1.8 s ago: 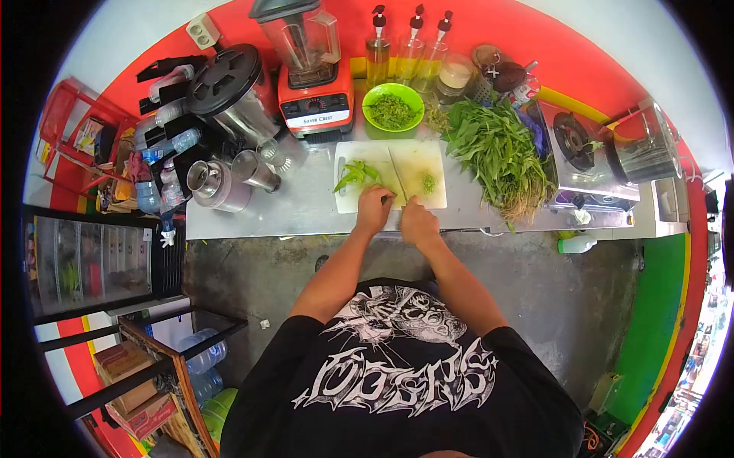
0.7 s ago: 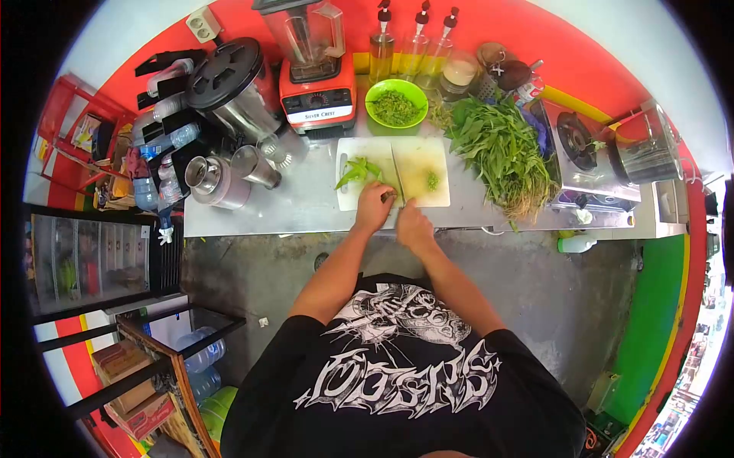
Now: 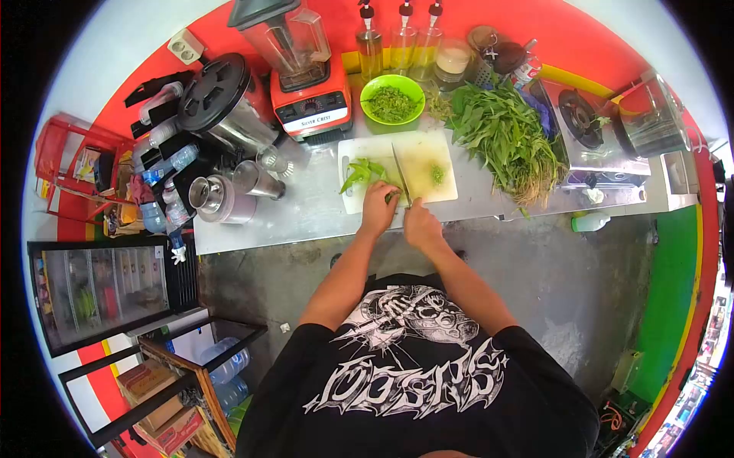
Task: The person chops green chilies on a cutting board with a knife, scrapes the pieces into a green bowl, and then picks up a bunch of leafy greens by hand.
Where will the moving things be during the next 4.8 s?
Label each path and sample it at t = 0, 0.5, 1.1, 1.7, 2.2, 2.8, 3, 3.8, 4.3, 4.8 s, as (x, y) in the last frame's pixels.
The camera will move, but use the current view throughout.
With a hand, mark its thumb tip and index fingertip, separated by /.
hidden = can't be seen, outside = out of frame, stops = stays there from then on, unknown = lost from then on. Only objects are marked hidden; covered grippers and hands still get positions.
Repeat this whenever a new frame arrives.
kitchen knife: (403, 179) (400, 180) (398, 179) (396, 179) (393, 172) (394, 182) (392, 174) (389, 177) (420, 173) (406, 177)
right hand: (406, 208)/(418, 205) (405, 207)/(416, 207) (404, 209)/(415, 204) (403, 210)/(413, 205) (403, 208)/(412, 203) (402, 213)/(410, 209) (402, 206)/(410, 202) (399, 211)/(409, 206) (422, 198)/(433, 198) (417, 203)/(424, 199)

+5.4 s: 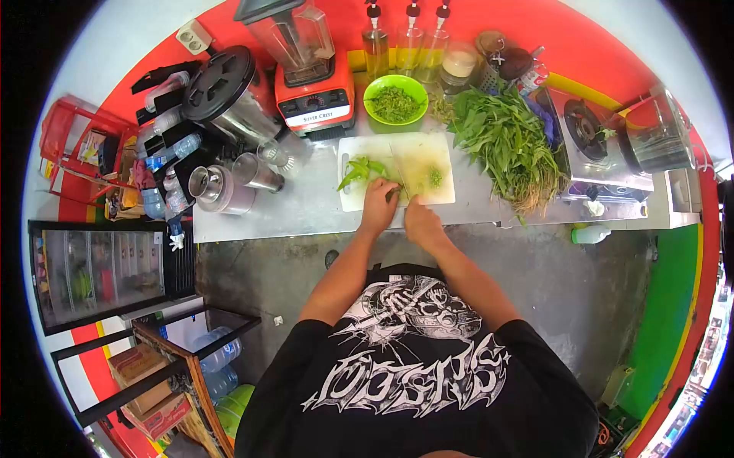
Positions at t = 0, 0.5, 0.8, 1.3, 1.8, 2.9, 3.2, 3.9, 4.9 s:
kitchen knife: (401, 176) (400, 174) (399, 176) (397, 172) (429, 173) (409, 179) stops
right hand: (412, 214)/(417, 205) (402, 206)/(414, 203) (401, 208)/(414, 206) (402, 205)/(411, 200) (426, 200)/(436, 201) (418, 214)/(426, 203) (417, 217)/(425, 199) (417, 217)/(423, 208) (416, 219)/(423, 208)

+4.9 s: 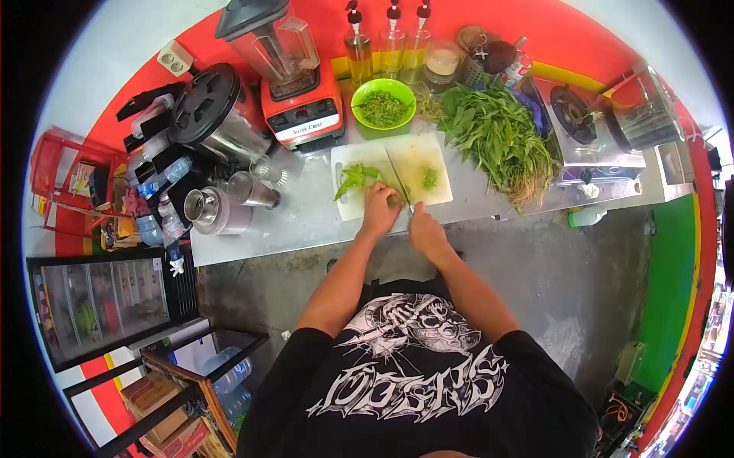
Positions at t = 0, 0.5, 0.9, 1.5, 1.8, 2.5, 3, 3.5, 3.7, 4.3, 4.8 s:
kitchen knife: (400, 181) (399, 182) (399, 184) (405, 189) (405, 181) (428, 179) (425, 179) (419, 179) (410, 181) stops
left hand: (401, 202)/(398, 194) (399, 200)/(396, 194) (398, 203)/(396, 195) (396, 197)/(395, 193) (396, 199)/(395, 193) (357, 182)/(357, 163) (380, 179)/(385, 169) (391, 201)/(393, 189) (387, 204)/(388, 186) (371, 203)/(376, 192) (394, 205)/(398, 186)
right hand: (415, 221)/(421, 209) (414, 224)/(420, 209) (414, 225)/(419, 213) (415, 222)/(427, 222) (415, 213)/(427, 211) (433, 209)/(441, 210) (432, 210)/(441, 212) (427, 208)/(435, 209) (418, 210)/(427, 211) (423, 208)/(433, 208) (418, 204)/(428, 204)

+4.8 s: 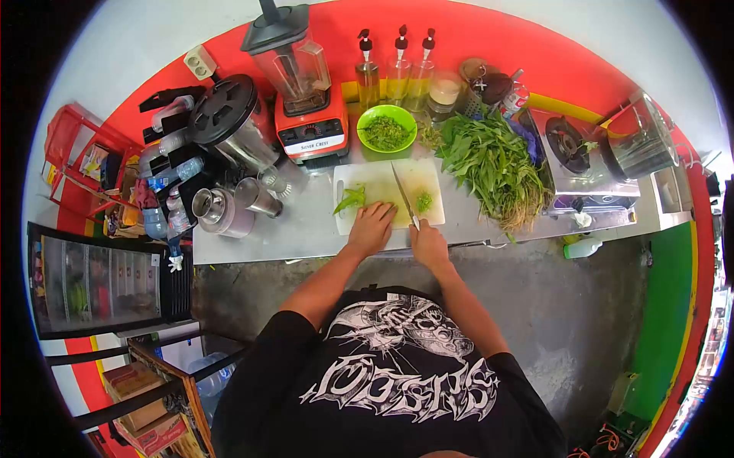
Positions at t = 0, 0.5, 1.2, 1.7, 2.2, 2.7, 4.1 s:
left hand: (389, 223)/(394, 206) (375, 231)/(381, 208) stops
right hand: (411, 224)/(421, 225) (407, 229)/(417, 231) (402, 218)/(412, 220) (401, 227)/(413, 228) stops

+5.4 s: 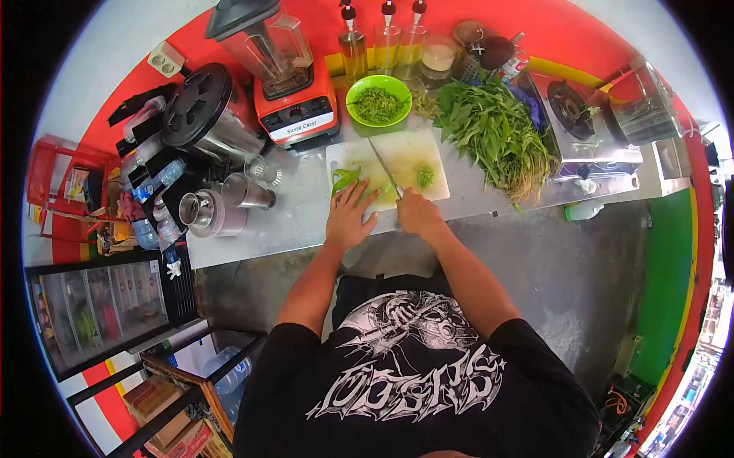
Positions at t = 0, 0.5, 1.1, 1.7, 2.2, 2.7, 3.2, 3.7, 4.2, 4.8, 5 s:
kitchen knife: (387, 171) (386, 172) (384, 180) (382, 178) (380, 176) (378, 176) (377, 176) (378, 179) stops
right hand: (399, 201)/(410, 197) (400, 202)/(411, 199) (396, 215)/(406, 212) (393, 214)/(405, 211) (392, 212)/(402, 209) (390, 208)/(401, 205) (389, 209)/(400, 206) stops

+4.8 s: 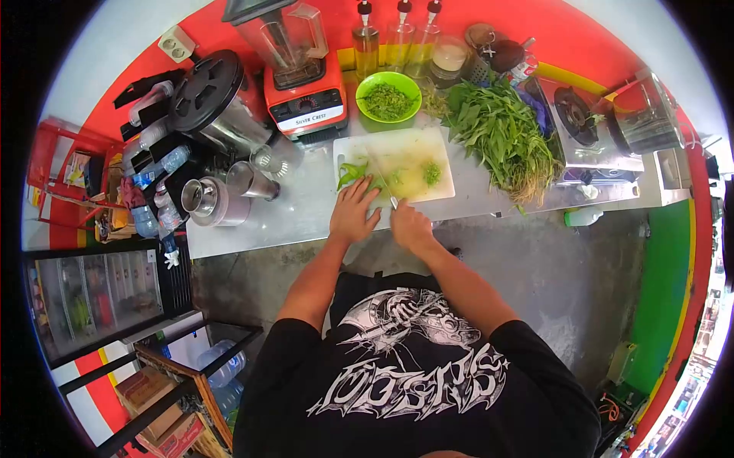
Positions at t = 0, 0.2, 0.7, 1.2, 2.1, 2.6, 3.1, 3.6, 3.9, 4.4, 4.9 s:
kitchen knife: (382, 177) (381, 177) (381, 177) (404, 177) (389, 179) (382, 174) (380, 172) (379, 173) (396, 179) (401, 174) (399, 174)
right hand: (395, 214)/(405, 210) (395, 211)/(406, 207) (392, 210)/(404, 208) (411, 208)/(422, 206) (398, 212)/(409, 207) (396, 210)/(407, 209) (388, 203)/(400, 201) (390, 206)/(401, 203) (405, 213)/(417, 208) (407, 203)/(418, 200) (405, 207)/(417, 207)

